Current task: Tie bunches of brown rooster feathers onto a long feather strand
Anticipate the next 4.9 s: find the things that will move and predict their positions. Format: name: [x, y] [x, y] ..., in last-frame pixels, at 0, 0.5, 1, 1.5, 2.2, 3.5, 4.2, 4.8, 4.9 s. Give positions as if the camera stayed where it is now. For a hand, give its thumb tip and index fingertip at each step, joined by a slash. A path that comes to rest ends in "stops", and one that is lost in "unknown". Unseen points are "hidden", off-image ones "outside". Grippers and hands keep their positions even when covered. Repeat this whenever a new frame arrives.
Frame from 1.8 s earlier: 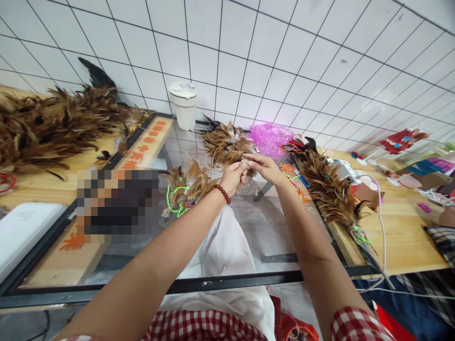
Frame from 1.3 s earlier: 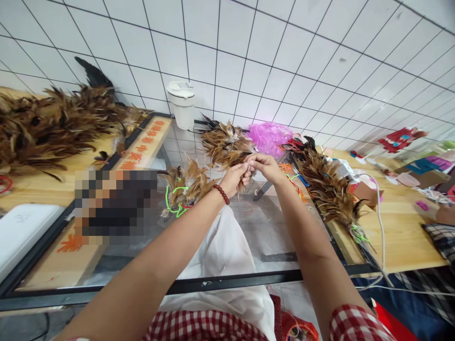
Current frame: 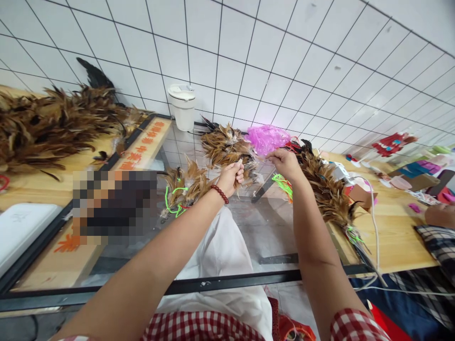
left hand: [243, 160]/[242, 168] [246, 163]/[246, 171] [250, 163]/[247, 172] [249, 163]/[247, 172] [247, 162]/[246, 170] [250, 165]/[248, 174] [247, 162]/[246, 171] [250, 165]/[249, 173] [250, 165]/[250, 173]
right hand: [269, 160]/[263, 161] [252, 168]/[243, 159] [252, 167]/[245, 157] [257, 160]/[252, 161] [261, 178]/[255, 181] [264, 161]/[262, 163] [262, 175]/[257, 177] [253, 166]/[246, 159] [253, 164]/[247, 155]

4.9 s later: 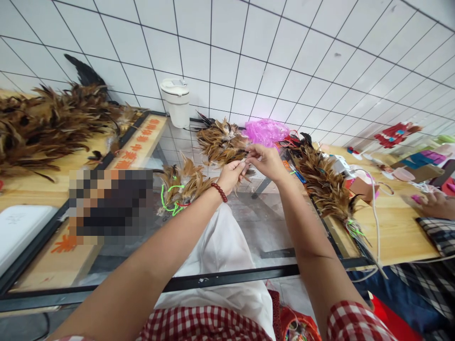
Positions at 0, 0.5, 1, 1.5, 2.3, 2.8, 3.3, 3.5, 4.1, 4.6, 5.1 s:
small brown feather bunch: [240, 171] [236, 171] [237, 171] [239, 171] [238, 171] [238, 170] [240, 171] [243, 170] [245, 173] [246, 173] [249, 179]
left hand: [247, 161]/[247, 169] [242, 158]/[242, 166] [242, 157]/[241, 165] [245, 159]/[245, 167] [244, 159]/[243, 166] [246, 161]/[245, 168] [248, 161]/[247, 169] [250, 162]/[249, 169] [254, 166]/[250, 174] [255, 167]/[252, 175] [262, 176]/[256, 183]
right hand: [250, 160]/[243, 151] [259, 172]/[255, 173] [260, 158]/[255, 158] [247, 158]/[246, 160] [245, 166]/[245, 158] [275, 168]/[279, 171] [273, 172]/[270, 173] [256, 160]/[254, 161] [255, 170]/[253, 171] [260, 172]/[258, 170] [258, 176]/[254, 170]

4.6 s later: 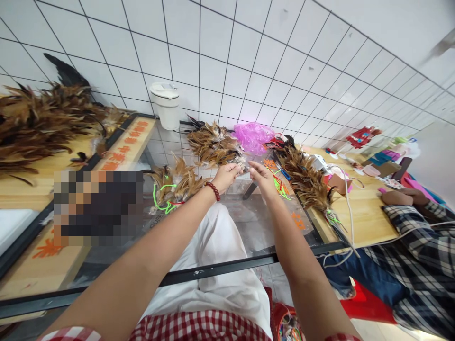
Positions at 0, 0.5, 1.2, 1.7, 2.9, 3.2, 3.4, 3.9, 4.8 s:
neon green cord: hidden hidden hidden [267, 172] [287, 169] [288, 165] [290, 173] [272, 171] [251, 171]
left hand: [245, 166]/[242, 173] [251, 173]/[246, 180] [251, 174]/[246, 181] [245, 165]/[243, 171] [245, 165]/[243, 172] [245, 165]/[243, 172] [244, 165]/[243, 171] [249, 166]/[248, 170] [250, 171]/[247, 178]
right hand: [250, 170]/[247, 169] [248, 173]/[244, 168] [248, 168]/[248, 172] [268, 180]/[268, 181] [294, 166]/[295, 162] [294, 162]/[294, 159] [290, 166]/[290, 164] [271, 167]/[271, 167] [249, 174]/[247, 169]

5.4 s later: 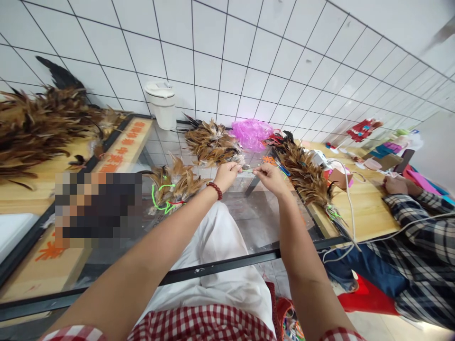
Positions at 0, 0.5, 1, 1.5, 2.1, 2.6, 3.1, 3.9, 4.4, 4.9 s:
small brown feather bunch: [237, 170] [247, 178] [244, 176] [240, 173] [236, 170] [244, 178] [245, 177] [243, 172] stops
neon green cord: [249, 170] [256, 175] [252, 173] [247, 169] [245, 169] [245, 169] [242, 166] [245, 170] stops
left hand: [241, 167]/[241, 174] [252, 179]/[252, 186] [248, 176]/[249, 183] [248, 170]/[246, 178] [245, 163]/[241, 167] [248, 177]/[245, 181] [245, 171]/[242, 180] [245, 171]/[243, 173] [242, 168]/[244, 171] [243, 168]/[243, 171]
right hand: [254, 172]/[253, 174] [252, 175]/[252, 179] [250, 174]/[253, 179] [254, 168]/[250, 169] [245, 171]/[246, 175] [247, 171]/[251, 173] [248, 171]/[248, 169] [245, 174]/[243, 173] [246, 169]/[245, 168] [248, 167]/[246, 169]

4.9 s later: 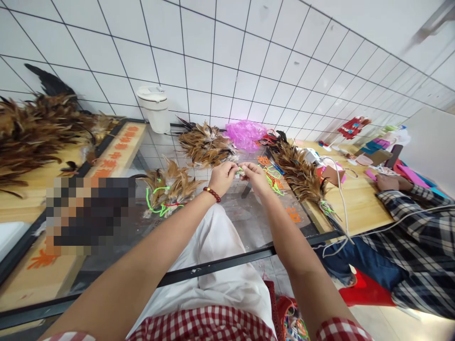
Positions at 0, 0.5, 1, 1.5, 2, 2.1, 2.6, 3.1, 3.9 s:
small brown feather bunch: [240, 173] [240, 173] [239, 172] [237, 170] [232, 167] [232, 167] [237, 171] [233, 168] [243, 163]
left hand: [237, 168]/[238, 171] [239, 167]/[238, 167] [240, 171]/[242, 172] [242, 176]/[244, 164] [236, 171]/[237, 161] [238, 171]/[238, 159] [235, 167]/[236, 170] [227, 161]/[223, 163] [240, 171]/[237, 175]

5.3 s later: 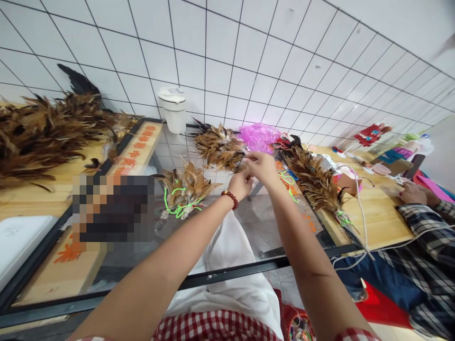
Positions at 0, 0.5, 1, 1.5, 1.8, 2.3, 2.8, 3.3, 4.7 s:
left hand: [251, 177]/[253, 176] [239, 168]/[239, 165] [247, 171]/[249, 170] [246, 168]/[244, 171] [244, 167]/[242, 168] [239, 164]/[239, 167] [245, 168]/[245, 171] [244, 167]/[243, 170] [244, 163]/[242, 166]
right hand: [250, 162]/[249, 162] [250, 169]/[253, 171] [246, 166]/[249, 169] [248, 167]/[248, 168] [244, 168]/[243, 169] [250, 167]/[242, 166] [248, 168]/[243, 167] [244, 172]/[244, 170] [254, 162]/[251, 163]

